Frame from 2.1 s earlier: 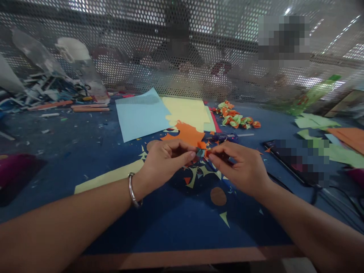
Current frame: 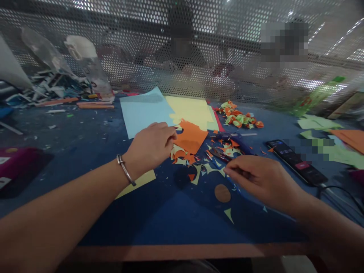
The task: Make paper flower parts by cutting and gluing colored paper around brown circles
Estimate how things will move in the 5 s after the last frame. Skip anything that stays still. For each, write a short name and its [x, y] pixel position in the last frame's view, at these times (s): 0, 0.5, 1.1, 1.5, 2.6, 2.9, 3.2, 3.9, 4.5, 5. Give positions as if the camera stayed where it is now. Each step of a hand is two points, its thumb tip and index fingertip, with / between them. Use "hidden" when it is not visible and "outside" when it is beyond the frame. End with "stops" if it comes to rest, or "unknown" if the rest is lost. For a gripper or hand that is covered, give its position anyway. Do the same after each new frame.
orange paper sheet with scalloped edge: [191, 136] [191, 136] [192, 127] [197, 109] [197, 122] [198, 126] [199, 130] [199, 141] [203, 136] [201, 139]
brown cardboard circle: [222, 193] [222, 193] [222, 193] [222, 193] [222, 193] [224, 194] [220, 184] [212, 169] [205, 156] [205, 158]
left hand: [171, 139]/[173, 142] [168, 131]/[170, 130] [177, 135]/[173, 135] [184, 131]/[172, 133] [201, 148]/[197, 157] [202, 149]/[199, 157] [201, 149]/[197, 156] [209, 174]/[210, 170] [206, 159]/[206, 158] [202, 152]/[208, 160]
right hand: [228, 171]/[229, 176] [219, 171]/[221, 177] [219, 172]/[222, 179] [223, 160]/[222, 162] [220, 176]/[221, 173] [218, 199]/[226, 194] [220, 183]/[223, 182] [208, 166]/[202, 167] [211, 158]/[216, 166] [210, 160]/[215, 167]

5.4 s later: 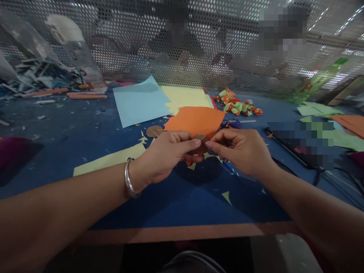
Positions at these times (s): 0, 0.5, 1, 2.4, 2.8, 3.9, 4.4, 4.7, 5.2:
orange paper sheet with scalloped edge: [195, 122] [196, 117] [199, 115] [184, 109] [195, 109] [179, 104] [181, 102] [183, 101] [189, 102]
brown cardboard circle: [200, 143] [200, 140] [200, 143] [191, 133] [199, 136] [191, 127] [195, 131] stops
small dark red scissors: hidden hidden hidden [225, 144] [217, 148] [214, 139] stops
left hand: [204, 142]/[204, 148] [205, 140]/[200, 146] [205, 141]/[199, 143] [196, 129]/[190, 137] [204, 133]/[196, 140] [197, 123]/[191, 132] [199, 128]/[195, 134] stops
right hand: [207, 144]/[212, 151] [204, 144]/[210, 140] [203, 145]/[208, 143] [219, 139]/[223, 141] [209, 140]/[212, 142] [209, 131]/[208, 153] [209, 132]/[211, 153] [209, 133]/[212, 154] [211, 137]/[217, 155]

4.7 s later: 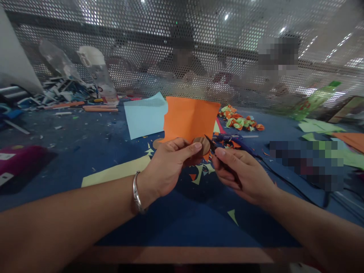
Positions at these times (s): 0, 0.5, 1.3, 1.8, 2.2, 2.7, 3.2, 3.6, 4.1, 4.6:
orange paper sheet with scalloped edge: [191, 119] [196, 120] [207, 130] [210, 129] [210, 132] [212, 127] [210, 125] [218, 129] [224, 127] [231, 137]
brown cardboard circle: [201, 146] [200, 148] [200, 148] [200, 147] [200, 148] [201, 148] [199, 147] [202, 151] [204, 154] [202, 161]
small dark red scissors: [218, 153] [219, 154] [218, 154] [218, 153] [218, 154] [219, 153] [220, 153] [222, 154] [222, 157] [220, 164]
left hand: [205, 144]/[201, 150] [205, 145]/[199, 151] [204, 147]/[195, 138] [202, 147]/[193, 131] [203, 147]/[194, 131] [205, 148]/[195, 129] [203, 147]/[195, 130] [205, 150]/[199, 133] [207, 155]/[201, 135] [207, 162]/[205, 138]
right hand: [215, 149]/[218, 169] [216, 153]/[222, 171] [217, 154]/[226, 171] [216, 153]/[226, 171] [216, 153]/[226, 171] [218, 153]/[227, 172] [217, 153]/[227, 172] [220, 153]/[228, 173] [222, 158]/[231, 176] [220, 165]/[233, 180]

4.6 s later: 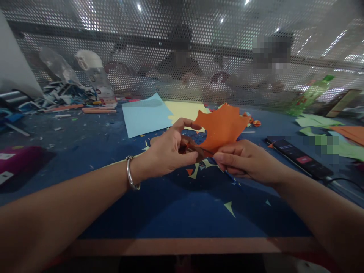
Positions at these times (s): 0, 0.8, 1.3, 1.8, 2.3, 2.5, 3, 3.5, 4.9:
orange paper sheet with scalloped edge: [222, 127] [211, 141] stops
brown cardboard circle: [197, 154] [197, 158] [199, 157] [204, 155] [195, 143] [197, 145] [199, 147] [198, 145] [203, 151]
small dark red scissors: [214, 155] [215, 146] [210, 149] [217, 143] [212, 146] [210, 150] [212, 151] [215, 148] [220, 140]
left hand: [201, 155]/[200, 132] [202, 161]/[201, 136] [211, 164]/[202, 130] [211, 150]/[206, 148] [208, 143]/[198, 144] [207, 145]/[200, 147] [211, 149]/[206, 149] [207, 148]/[206, 150] [209, 149]/[208, 154]
right hand: [213, 156]/[227, 172] [215, 148]/[222, 165] [202, 155]/[210, 161] [207, 149]/[214, 152] [212, 145]/[218, 158] [211, 147]/[215, 163] [213, 148]/[219, 165] [215, 147]/[221, 165] [213, 145]/[215, 152]

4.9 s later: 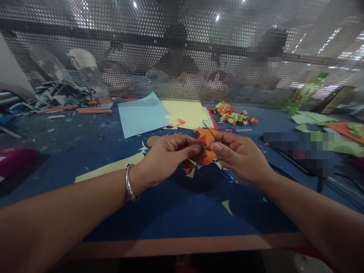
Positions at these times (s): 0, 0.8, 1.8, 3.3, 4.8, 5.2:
small dark red scissors: [216, 139] [211, 147] [209, 149] [210, 147] stops
left hand: [205, 148]/[204, 153] [205, 146]/[204, 151] [202, 149]/[200, 154] [206, 148]/[201, 148] [205, 145]/[193, 145] [204, 146]/[193, 146]
right hand: [209, 144]/[211, 151] [210, 146]/[215, 163] [207, 149]/[219, 166] stops

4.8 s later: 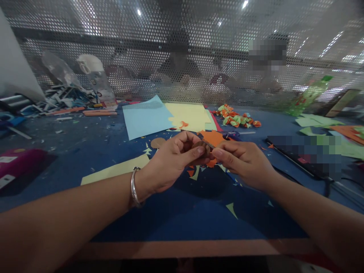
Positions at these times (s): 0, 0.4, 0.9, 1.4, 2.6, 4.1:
brown cardboard circle: [202, 150] [202, 150] [202, 149] [199, 148] [196, 168] [173, 167]
small dark red scissors: [213, 149] [214, 148] [214, 148] [215, 147] [218, 142] [215, 162]
left hand: [210, 147]/[198, 147] [209, 148]/[198, 147] [210, 149]/[199, 148] [208, 148]/[200, 146] [197, 170]/[199, 173] [164, 146]/[162, 138]
right hand: [212, 150]/[224, 167] [212, 150]/[225, 167] [213, 150]/[227, 167] [213, 149]/[230, 166] [214, 144]/[231, 158] [207, 166]/[223, 170]

